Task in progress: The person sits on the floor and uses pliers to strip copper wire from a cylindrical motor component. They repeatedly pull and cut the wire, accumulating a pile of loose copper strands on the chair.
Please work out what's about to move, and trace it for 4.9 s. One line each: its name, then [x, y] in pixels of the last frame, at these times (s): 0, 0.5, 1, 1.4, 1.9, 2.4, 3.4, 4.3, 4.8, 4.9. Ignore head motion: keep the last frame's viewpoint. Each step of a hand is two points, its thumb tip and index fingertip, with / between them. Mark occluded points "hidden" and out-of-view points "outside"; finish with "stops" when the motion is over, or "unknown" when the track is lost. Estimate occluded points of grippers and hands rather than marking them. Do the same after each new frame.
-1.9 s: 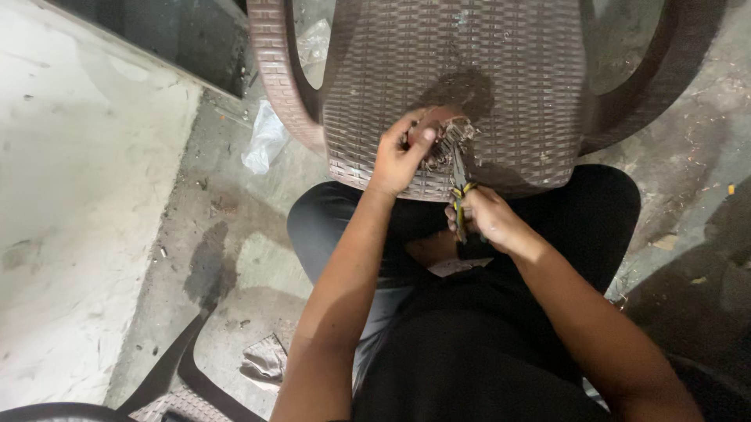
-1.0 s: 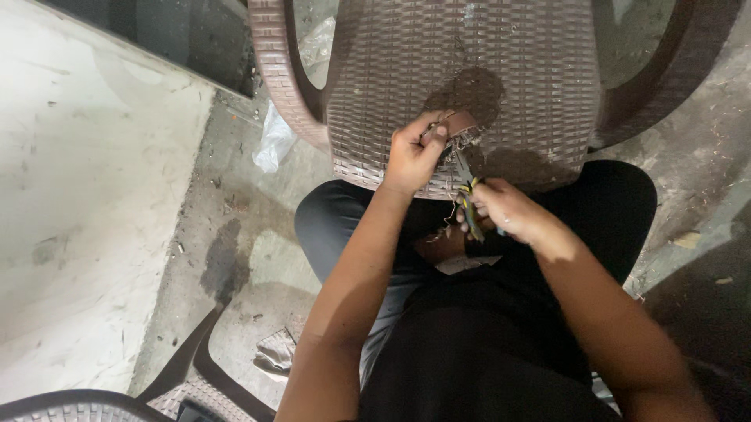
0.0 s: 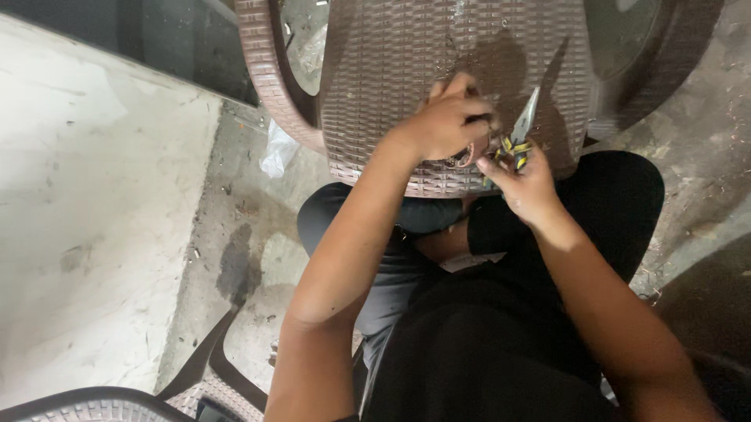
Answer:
rust-brown cylindrical motor stator with copper windings: [468, 143] [484, 126] [493, 119] [457, 120] [469, 134] [458, 141] [473, 141] stops
needle-nose pliers with yellow-black handles: [514, 145] [531, 159] [517, 167] [497, 173] [470, 200] [460, 198] [467, 184] [468, 189] stops
left hand: [482, 136]/[494, 121] [525, 156]/[534, 118] [503, 154]/[491, 133] [438, 113]/[446, 116] [463, 111]/[456, 135] [433, 119]/[440, 125] [463, 107]/[455, 143] [453, 107]/[447, 144] stops
right hand: [481, 161]/[493, 144] [504, 165]/[510, 153] [484, 168]/[498, 148] [487, 184]/[477, 172] [475, 200]/[449, 205] [467, 207]/[436, 202] [458, 197]/[457, 200] [451, 209]/[455, 205] [450, 214]/[456, 214] [450, 214]/[457, 214]

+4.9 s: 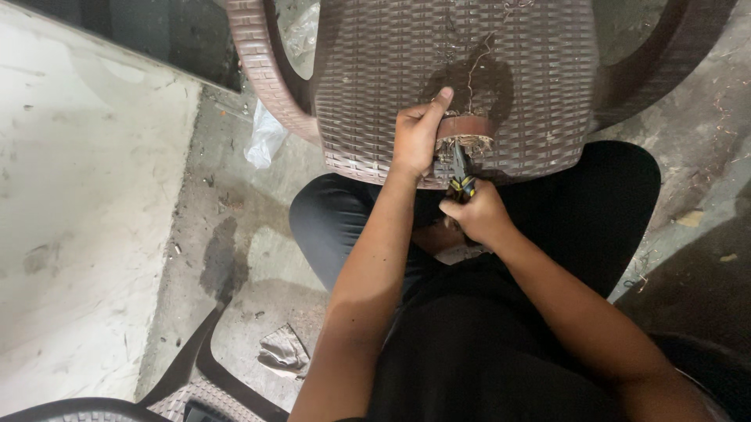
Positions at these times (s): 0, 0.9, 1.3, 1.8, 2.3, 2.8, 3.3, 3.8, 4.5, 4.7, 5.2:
left hand: [445, 94]/[438, 132] [432, 105]/[427, 138] [440, 95]/[431, 137] [429, 96]/[432, 132] [428, 107]/[426, 139] [425, 91]/[426, 131] [423, 99]/[424, 134] [418, 108]/[419, 138] [416, 103]/[420, 136] [425, 105]/[426, 137] [436, 110]/[441, 134]
right hand: [443, 205]/[449, 205] [447, 193]/[448, 195] [441, 201]/[447, 197] [444, 202]/[440, 200] [465, 186]/[441, 194] [437, 207]/[444, 205] [447, 201]/[442, 201] [448, 185]/[445, 193] [441, 214]/[447, 210] [446, 216]/[450, 209] [457, 183]/[447, 185]

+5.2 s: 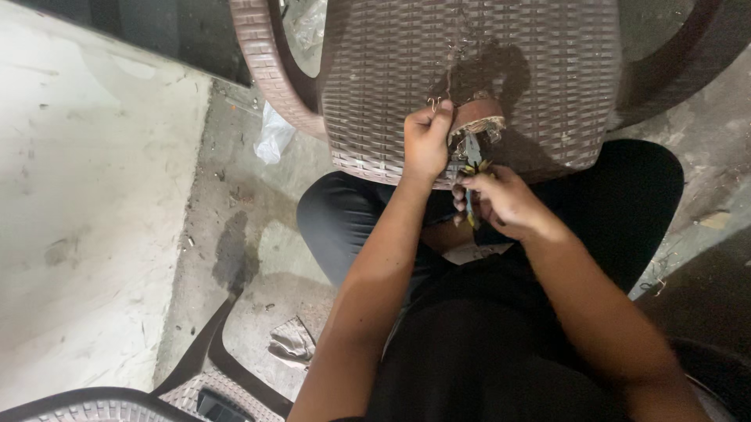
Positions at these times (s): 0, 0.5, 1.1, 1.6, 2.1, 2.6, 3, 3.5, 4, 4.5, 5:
rust-brown cylindrical motor stator with copper windings: [476, 120] [472, 137] [473, 138] [473, 136] [476, 135] [474, 140] [475, 133] [466, 131] [441, 111] [444, 120] [450, 126]
needle-nose pliers with yellow-black handles: [474, 171] [508, 201] [534, 120] [521, 90] [544, 25] [514, 79] [525, 132] [504, 152] [490, 179] [465, 183] [457, 173]
left hand: [447, 104]/[453, 129] [437, 108]/[442, 135] [437, 110]/[442, 116] [435, 107]/[451, 112] [444, 106]/[454, 112] [451, 112]/[459, 107] [470, 123]/[468, 107] [455, 132]/[442, 114] [452, 134]/[444, 118] [415, 104]/[428, 119] [420, 119]/[421, 138]
right hand: [468, 180]/[457, 181] [517, 220]/[491, 199] [540, 145]/[557, 128] [522, 101]/[541, 106] [544, 38]/[542, 56] [515, 90]/[529, 106] [510, 152]/[509, 135] [486, 167]/[484, 153] [498, 188]/[478, 179] [478, 190]/[454, 184] [465, 178]/[446, 184]

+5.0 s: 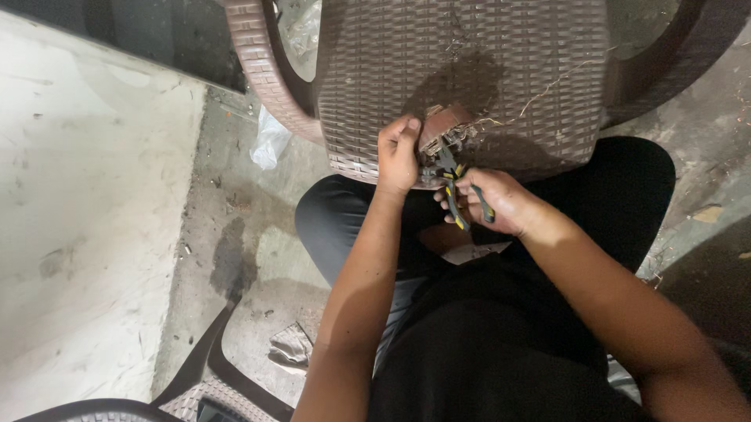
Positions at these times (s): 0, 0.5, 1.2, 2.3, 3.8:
needle-nose pliers with yellow-black handles: [453, 175] [450, 172] [448, 179] [445, 183] [453, 191]
left hand: [415, 122]/[417, 140] [421, 122]/[418, 143] [412, 104]/[426, 121] [400, 113]/[406, 140] [388, 100]/[412, 101]
right hand: [462, 179]/[443, 186] [458, 176]/[437, 185] [433, 196]/[437, 193] [447, 188]/[422, 191] [435, 208]/[446, 197]

